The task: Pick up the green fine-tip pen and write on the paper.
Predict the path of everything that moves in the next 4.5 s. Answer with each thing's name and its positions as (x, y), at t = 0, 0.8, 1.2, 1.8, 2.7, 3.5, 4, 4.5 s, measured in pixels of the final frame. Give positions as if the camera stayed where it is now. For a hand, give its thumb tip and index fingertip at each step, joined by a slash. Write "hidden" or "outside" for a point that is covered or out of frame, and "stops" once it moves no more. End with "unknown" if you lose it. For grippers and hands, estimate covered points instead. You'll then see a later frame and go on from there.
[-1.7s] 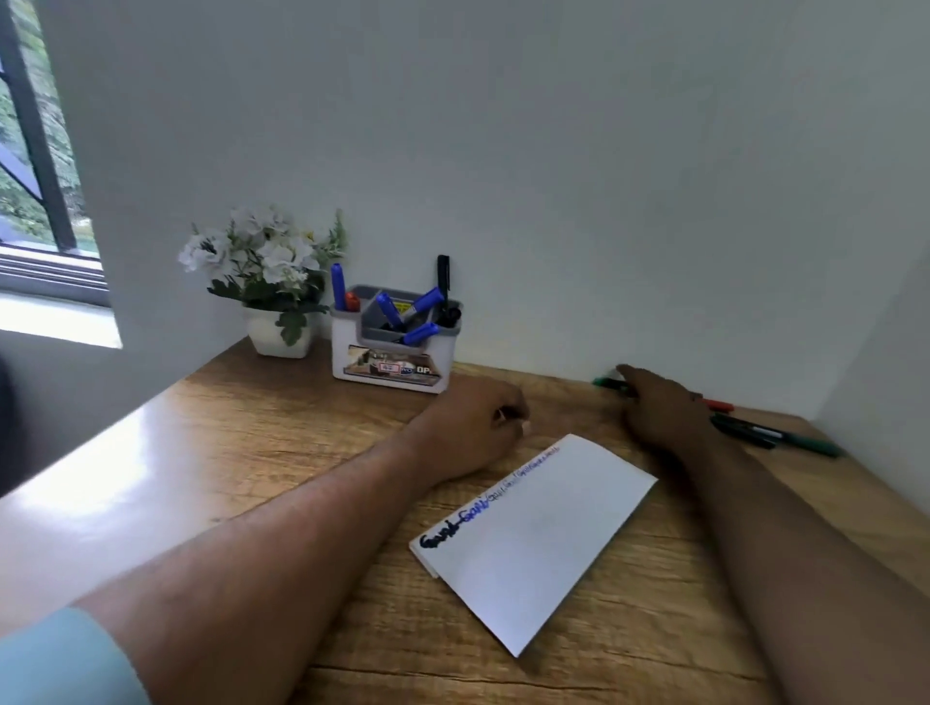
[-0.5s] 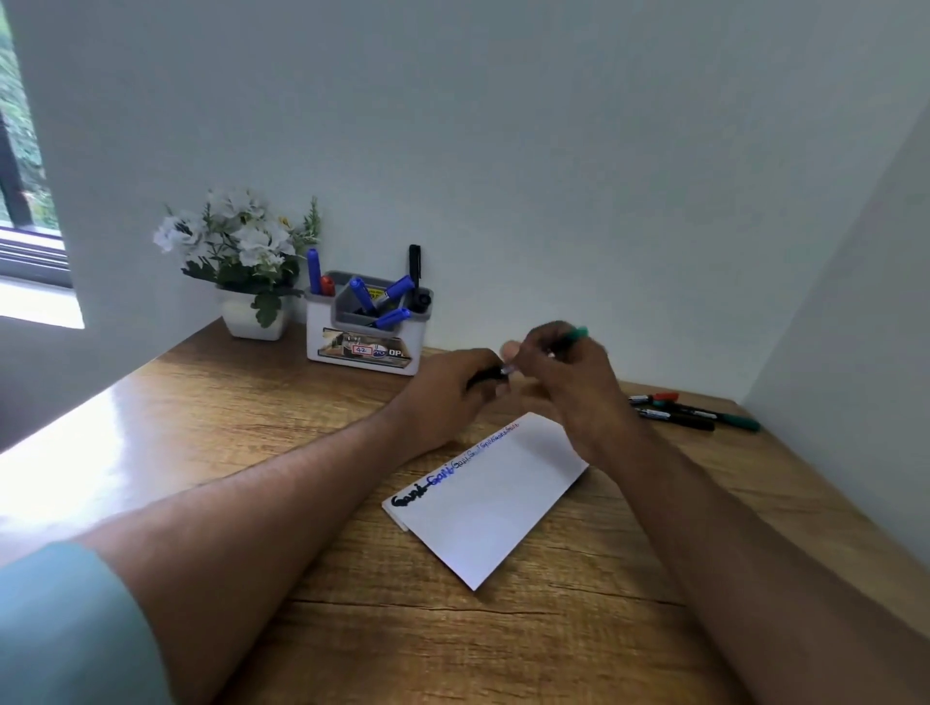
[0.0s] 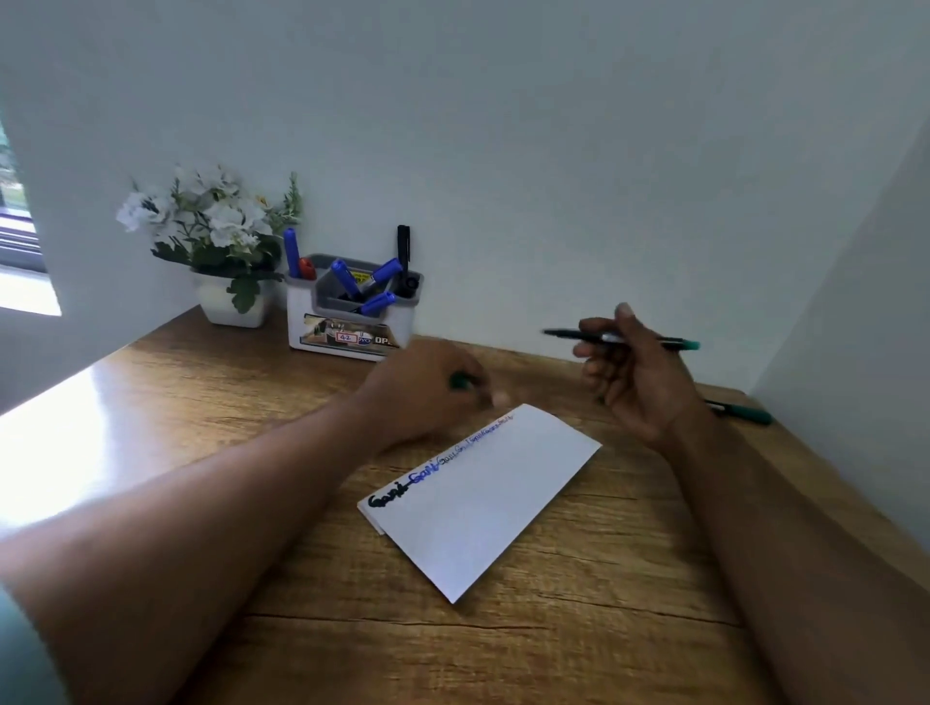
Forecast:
green fine-tip pen: (622, 340) (574, 361) (568, 366) (571, 364) (572, 357) (575, 359) (574, 360) (588, 329)
left hand: (509, 393)/(488, 391) (516, 456)/(518, 427) (516, 457)/(517, 428) (514, 458)/(517, 429) (515, 458)/(517, 429) (515, 457)/(517, 428) (513, 456)/(516, 427) (466, 328)/(486, 355)
right hand: (611, 308)/(581, 328) (536, 381)/(529, 399) (528, 389)/(522, 405) (532, 387)/(527, 402) (537, 386)/(532, 401) (540, 383)/(534, 397) (536, 382)/(530, 397) (548, 332)/(545, 333)

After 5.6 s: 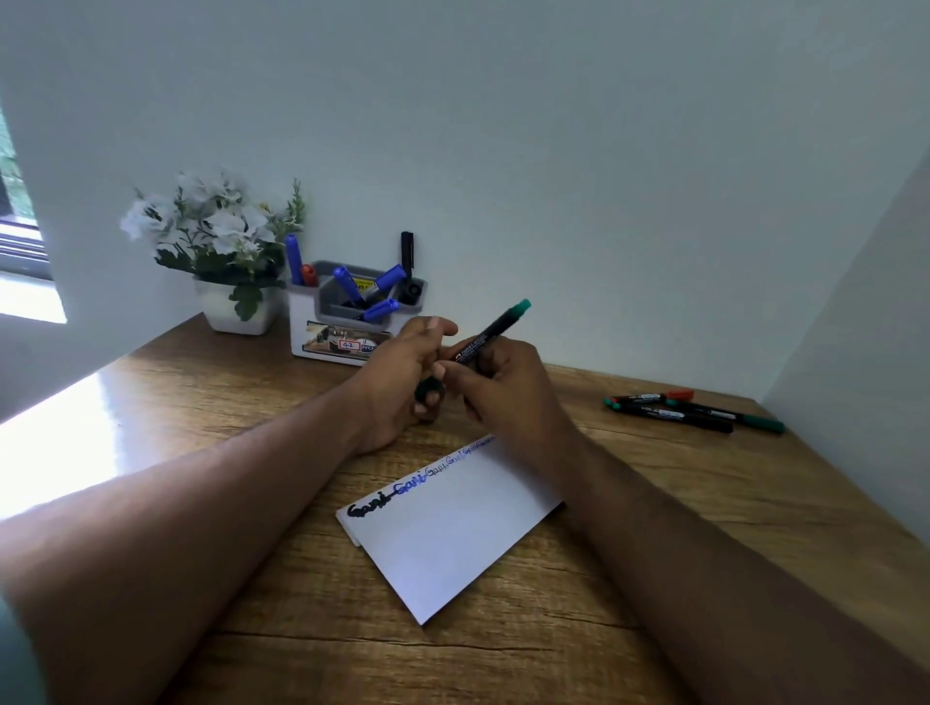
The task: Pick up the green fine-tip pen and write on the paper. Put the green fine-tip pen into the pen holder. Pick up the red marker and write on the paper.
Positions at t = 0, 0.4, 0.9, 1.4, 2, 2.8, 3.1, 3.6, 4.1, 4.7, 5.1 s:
green fine-tip pen: (474, 347) (413, 275) (327, 246) (312, 264) stops
red marker: (654, 397) (654, 397) (654, 397) (654, 397) (605, 388) (525, 375) (571, 381) (482, 437) stops
left hand: (437, 321)/(463, 335) (316, 300)/(327, 310) (267, 284)/(297, 292) (417, 341)/(413, 369) (483, 387)/(478, 398) (498, 387)/(514, 366) (397, 463)/(423, 423) (402, 488)/(404, 502) (400, 496)/(429, 473) stops
right hand: (444, 366)/(439, 370) (444, 289)/(441, 317) (324, 214)/(335, 184) (508, 336)/(495, 330) (576, 396)/(562, 398) (507, 335)/(481, 362) (543, 368)/(553, 378) (418, 461)/(402, 461) (418, 482)/(409, 494) (415, 481)/(411, 492) (421, 478)/(416, 488)

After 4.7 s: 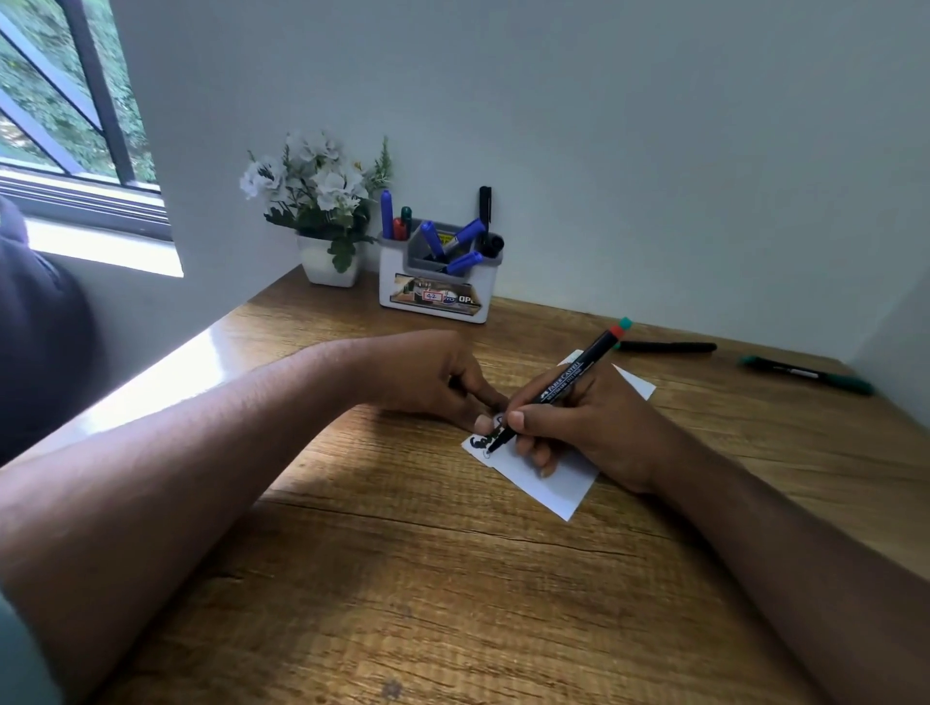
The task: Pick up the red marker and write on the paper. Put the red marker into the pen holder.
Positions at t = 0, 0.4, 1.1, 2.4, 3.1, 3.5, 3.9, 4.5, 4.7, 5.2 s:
red marker: (561, 384) (563, 381) (564, 379) (567, 377) (548, 357) (506, 352) (504, 318) (484, 223) (469, 229) (469, 229)
left hand: (491, 424)/(515, 407) (491, 423)/(515, 406) (492, 424)/(521, 405) (494, 428)/(517, 406) (486, 271)/(540, 298) (474, 264)/(524, 289) (443, 258)/(488, 285) (474, 309)/(484, 313) (471, 318)/(484, 312) (496, 345)/(507, 338)
right hand: (509, 412)/(504, 423) (514, 411)/(508, 419) (514, 408)/(510, 418) (518, 401)/(513, 411) (514, 362)/(516, 359) (468, 368)/(478, 377) (466, 338)/(458, 341) (527, 201)/(509, 177) (496, 234)/(439, 166) (663, 370)/(636, 344)

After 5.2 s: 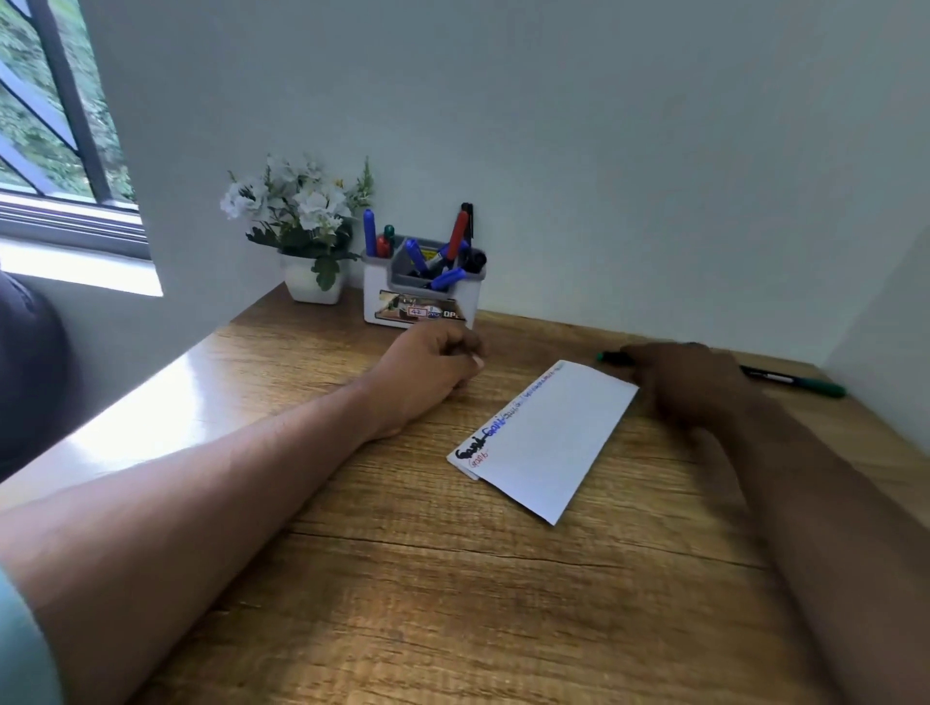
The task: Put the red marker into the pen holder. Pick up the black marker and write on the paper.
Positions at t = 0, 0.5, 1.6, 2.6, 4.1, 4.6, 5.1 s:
black marker: (622, 358) (642, 366) (555, 327) (540, 396) (549, 391) (549, 393) (554, 382)
left hand: (478, 360)/(490, 352) (489, 372)/(502, 361) (511, 355)/(505, 383) (502, 353)/(504, 386) stops
right hand: (643, 378)/(616, 353) (643, 360)/(637, 350) (503, 318)/(491, 345) (506, 411)/(500, 417) (506, 410)/(502, 416) (508, 408)/(506, 416) (512, 399)/(513, 410)

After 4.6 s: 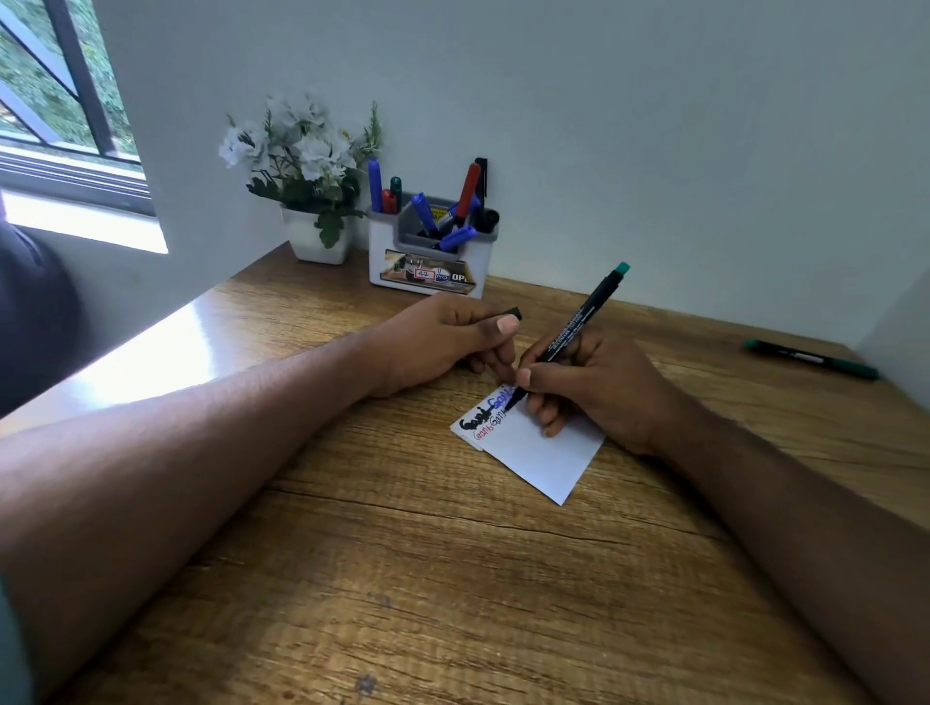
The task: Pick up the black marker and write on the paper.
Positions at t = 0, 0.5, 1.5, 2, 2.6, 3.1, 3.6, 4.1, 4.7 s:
black marker: (567, 337) (574, 332) (626, 302) (574, 318) (559, 291) (489, 265) (547, 148) (489, 193) (493, 214)
left hand: (514, 319)/(511, 356) (513, 316)/(511, 357) (508, 328)/(532, 335) (521, 339)/(539, 350) (520, 317)/(528, 337) (463, 231)/(504, 291) (478, 282)/(476, 263) (484, 294)/(484, 274) (630, 338)/(601, 313)
right hand: (517, 376)/(515, 383) (522, 366)/(523, 378) (579, 301)/(563, 305) (540, 320)/(549, 322) (507, 294)/(516, 306) (513, 257)/(507, 241) (530, 175)/(610, 60) (506, 257)/(504, 160) (771, 366)/(744, 348)

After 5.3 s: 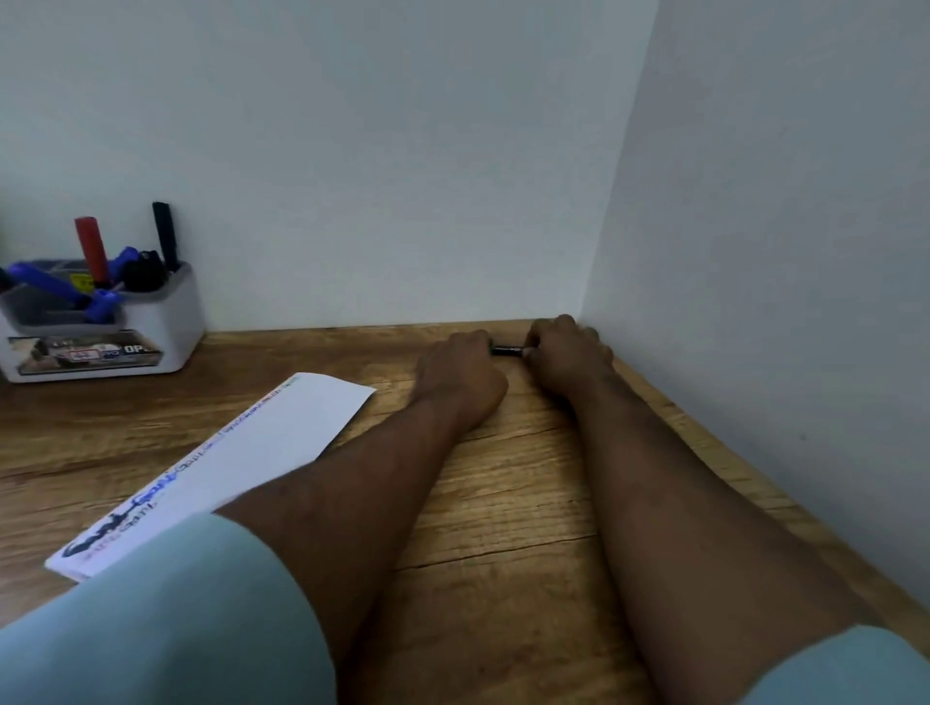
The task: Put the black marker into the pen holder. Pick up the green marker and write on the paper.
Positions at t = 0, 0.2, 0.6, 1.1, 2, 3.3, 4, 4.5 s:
green marker: (523, 350) (509, 294) (363, 337) (347, 342) (324, 372) (322, 371) (324, 369) (330, 362)
left hand: (490, 362)/(486, 339) (481, 351)/(472, 320) (242, 377)/(254, 380) (46, 431)/(43, 472) (62, 452)/(104, 479) (47, 454)/(109, 481) stops
right hand: (528, 347)/(532, 344) (501, 299)/(508, 300) (284, 260)/(236, 351) (220, 350)/(146, 392) (192, 435)/(188, 454) (193, 436)/(186, 455) (195, 432)/(189, 453) (203, 425)/(197, 447)

